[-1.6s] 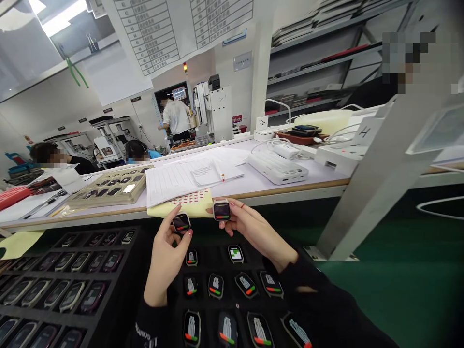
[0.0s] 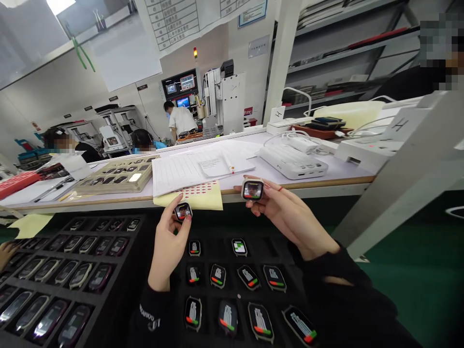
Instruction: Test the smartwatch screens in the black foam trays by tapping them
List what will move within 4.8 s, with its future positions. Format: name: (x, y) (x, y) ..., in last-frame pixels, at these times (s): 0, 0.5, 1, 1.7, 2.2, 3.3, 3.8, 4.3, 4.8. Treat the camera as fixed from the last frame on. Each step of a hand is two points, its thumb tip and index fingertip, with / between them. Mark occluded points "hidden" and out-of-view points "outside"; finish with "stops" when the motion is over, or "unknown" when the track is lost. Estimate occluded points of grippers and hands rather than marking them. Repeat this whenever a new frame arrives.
smartwatch with silver case: (183, 212) (183, 211) (184, 211) (180, 210) (176, 212) (183, 216) (196, 216) stops
smartwatch with silver case: (252, 189) (247, 193) (267, 183) (263, 152) (248, 150) (250, 163) (233, 202) (234, 206) (233, 208)
left hand: (190, 215)/(179, 195) (190, 216)/(182, 196) (185, 209)/(181, 194) (181, 209)/(178, 194) (176, 211)/(173, 195) (183, 215)/(182, 199) (202, 222)/(194, 199) stops
right hand: (259, 184)/(246, 182) (255, 187)/(242, 185) (273, 178)/(256, 173) (266, 148)/(256, 145) (251, 146)/(244, 144) (248, 165)/(244, 157) (231, 214)/(225, 195) (234, 215)/(224, 196) (230, 221)/(222, 199)

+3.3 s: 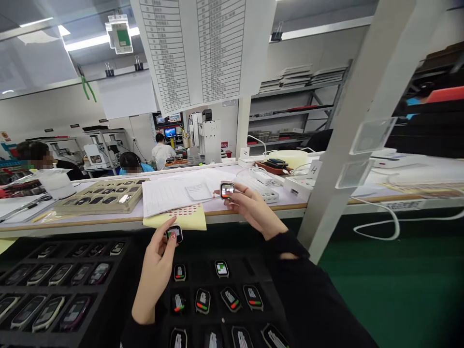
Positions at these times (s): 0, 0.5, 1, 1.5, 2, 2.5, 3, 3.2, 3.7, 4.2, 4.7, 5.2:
smartwatch with silver case: (174, 234) (187, 232) (191, 232) (191, 231) (189, 231) (196, 240) (201, 259) (204, 264) (202, 269) stops
smartwatch with silver case: (227, 190) (216, 219) (217, 222) (217, 224) (217, 224) (227, 216) (236, 261) (237, 265) stops
smartwatch with silver case: (221, 269) (221, 269) (221, 269) (221, 269) (221, 269) (221, 269) (221, 269) (221, 269) (221, 269) (224, 270) (213, 262) (200, 247)
left hand: (176, 232)/(173, 218) (191, 239)/(184, 219) (192, 241)/(186, 221) (191, 240)/(186, 221) (189, 238)/(185, 223) (202, 249)/(197, 228) (205, 269)/(205, 248) (209, 275)/(207, 256) (205, 278)/(207, 257) (197, 271)/(197, 250) (210, 274)/(211, 247) (206, 259)/(204, 232)
right hand: (226, 192)/(223, 185) (215, 231)/(210, 215) (217, 231)/(209, 216) (215, 237)/(207, 218) (218, 226)/(206, 218) (225, 230)/(221, 203) (238, 271)/(228, 249) (241, 273)/(233, 256) (219, 260)/(221, 263) (218, 262)/(222, 263) (210, 250)/(213, 254) (205, 228)/(203, 235)

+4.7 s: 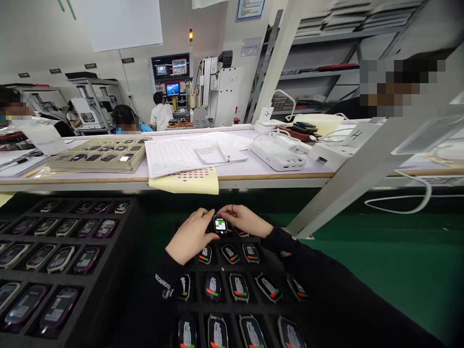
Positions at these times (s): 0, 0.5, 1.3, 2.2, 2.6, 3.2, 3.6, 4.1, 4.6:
smartwatch with silver case: (220, 224) (216, 210) (224, 203) (225, 205) (214, 201) (217, 205) (218, 205) stops
left hand: (215, 234)/(218, 211) (218, 222)/(219, 195) (213, 202)/(224, 197) (231, 218)/(218, 192) (207, 212)/(209, 188) (211, 214)/(216, 192) stops
right hand: (217, 213)/(217, 216) (224, 190)/(216, 199) (230, 200)/(224, 209) (228, 195)/(221, 205) (227, 194)/(204, 198) (221, 193)/(207, 202) (213, 203)/(206, 201) (220, 204)/(209, 199) (220, 204)/(208, 198)

